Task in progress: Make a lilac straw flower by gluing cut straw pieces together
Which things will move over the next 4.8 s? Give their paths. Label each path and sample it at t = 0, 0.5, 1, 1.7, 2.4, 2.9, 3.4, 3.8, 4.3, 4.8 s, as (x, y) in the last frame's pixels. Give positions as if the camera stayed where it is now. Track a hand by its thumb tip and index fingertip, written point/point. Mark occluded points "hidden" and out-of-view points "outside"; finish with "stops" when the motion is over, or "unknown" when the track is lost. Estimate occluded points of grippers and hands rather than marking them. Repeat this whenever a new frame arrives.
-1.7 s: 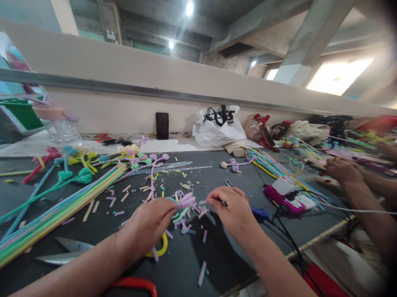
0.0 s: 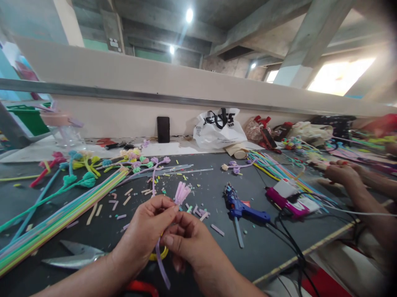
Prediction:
lilac straw flower with stem: (179, 198) (185, 197) (180, 198) (165, 181) (164, 179) (156, 168) (160, 170) (165, 177) (168, 179) (168, 180)
left hand: (180, 205)/(173, 211) (182, 209)/(188, 213) (182, 209)/(187, 216) (166, 192)/(168, 193) (164, 191)/(166, 193) (155, 177)/(158, 181) (158, 181)/(160, 185) (163, 186)/(165, 192) (165, 190)/(166, 193) (164, 190)/(167, 194)
right hand: (162, 238)/(165, 230) (177, 224)/(175, 235) (176, 221)/(171, 232) (198, 198)/(191, 196) (191, 199)/(188, 198) (171, 205)/(165, 204) (191, 193)/(185, 194) (208, 198)/(202, 199) (200, 201)/(194, 202) (169, 212)/(167, 212)

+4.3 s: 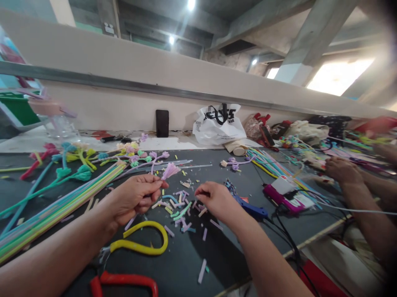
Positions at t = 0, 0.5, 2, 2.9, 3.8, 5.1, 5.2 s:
lilac straw flower with stem: (168, 173) (168, 174) (178, 193) (181, 192) (176, 187) stops
blue hot glue gun: (243, 204) (243, 204) (243, 204) (246, 189) (209, 232) (206, 229) (209, 226)
left hand: (165, 185)/(166, 188) (164, 185)/(167, 188) (177, 195)/(169, 208) (179, 197)/(171, 207) (172, 193)/(168, 201) (166, 198)/(165, 209) (167, 197)/(166, 206)
right hand: (200, 196)/(194, 197) (168, 207)/(166, 207) (211, 199)/(210, 205) (250, 202)/(243, 190) (210, 221)/(212, 221) (213, 214)/(214, 222) (215, 213)/(216, 220)

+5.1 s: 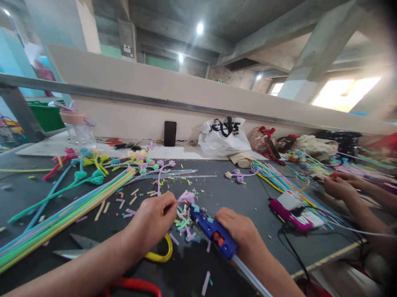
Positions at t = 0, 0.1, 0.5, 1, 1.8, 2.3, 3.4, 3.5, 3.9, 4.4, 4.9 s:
lilac straw flower with stem: (184, 199) (182, 197) (180, 194) (181, 196) (181, 197) (185, 204) (193, 224) stops
blue hot glue gun: (214, 233) (216, 230) (216, 229) (212, 228) (238, 210) (247, 217) stops
short lilac straw piece: (221, 238) (221, 238) (221, 238) (221, 238) (221, 238) (219, 237) (202, 229) (201, 228) hidden hidden hidden
left hand: (174, 206)/(172, 216) (174, 204)/(173, 214) (176, 199)/(173, 204) (178, 201)/(173, 206) (178, 203)/(173, 207) (183, 211)/(176, 215) (185, 228)/(183, 231) (185, 228)/(183, 232) (185, 230)/(184, 233) (187, 230)/(186, 235) (189, 229)/(187, 234)
right hand: (217, 225)/(219, 233) (220, 224)/(220, 231) (216, 228)/(216, 226) (215, 225)/(215, 228) (244, 220)/(241, 213) (227, 233)/(228, 234) (213, 223)/(211, 232) (212, 224)/(210, 232) (205, 224)/(201, 229) stops

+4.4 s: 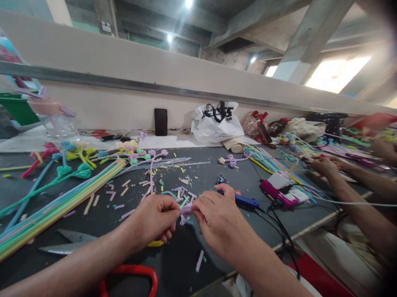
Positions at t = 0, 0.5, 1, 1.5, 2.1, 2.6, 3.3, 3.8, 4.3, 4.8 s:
lilac straw flower with stem: (185, 210) (186, 208) (185, 206) (182, 201) (182, 198) (182, 190) (178, 185) stops
left hand: (180, 215)/(179, 220) (182, 213)/(180, 218) (180, 209)/(176, 215) (180, 206)/(176, 212) (177, 202)/(174, 206) (175, 197)/(174, 200) (171, 193)/(168, 195) (170, 193)/(167, 195) (170, 195)/(168, 196) (170, 196)/(167, 198)
right hand: (198, 210)/(194, 215) (197, 209)/(194, 215) (201, 202)/(196, 207) (194, 210)/(186, 212) (206, 198)/(202, 201) (229, 177)/(229, 185) (213, 185)/(215, 192) (205, 197)/(202, 199) (202, 201)/(198, 205) (185, 219)/(183, 218)

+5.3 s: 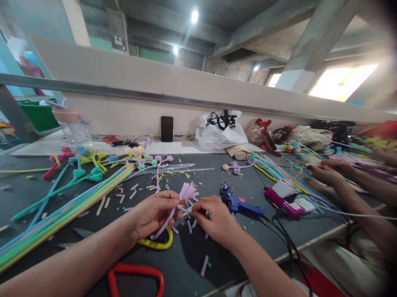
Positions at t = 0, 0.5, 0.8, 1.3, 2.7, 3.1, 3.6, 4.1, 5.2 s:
lilac straw flower with stem: (185, 195) (185, 195) (186, 191) (193, 199) (192, 205) (192, 205) (192, 205) (189, 204) (189, 193)
left hand: (181, 203)/(178, 202) (181, 202)/(179, 201) (182, 199)/(180, 199) (188, 203)/(186, 206) (183, 208)/(187, 216) (183, 207)/(188, 217) (182, 207)/(186, 215) (181, 206)/(185, 213) (186, 202)/(186, 208)
right hand: (195, 213)/(193, 217) (193, 209)/(191, 213) (194, 206)/(189, 203) (195, 202)/(195, 207) (206, 206)/(202, 211) (206, 205)/(202, 211) (208, 208)/(201, 212) (207, 215)/(191, 207) (203, 201)/(198, 191)

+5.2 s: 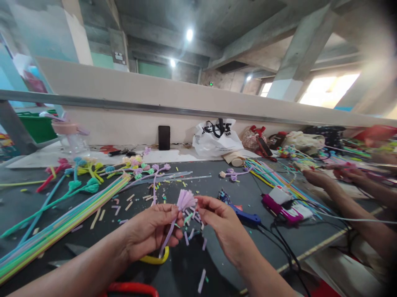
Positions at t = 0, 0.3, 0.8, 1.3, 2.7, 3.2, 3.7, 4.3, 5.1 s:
lilac straw flower with stem: (184, 203) (185, 205) (185, 201) (183, 203) (190, 217) (189, 216) (188, 216) (185, 219) (179, 219)
left hand: (180, 212)/(180, 218) (181, 214)/(178, 220) (182, 212)/(178, 217) (183, 215)/(182, 221) (180, 226)/(181, 222) (183, 225)/(184, 221) (182, 226)/(185, 221) (178, 227)/(184, 223) (174, 227)/(180, 225)
right hand: (197, 210)/(192, 200) (186, 217)/(184, 215) (177, 232)/(176, 223) (178, 224)/(174, 238) (185, 220)/(190, 216) (187, 223)/(191, 208) (185, 219)/(191, 212) (186, 219)/(189, 214) (185, 222)/(186, 215)

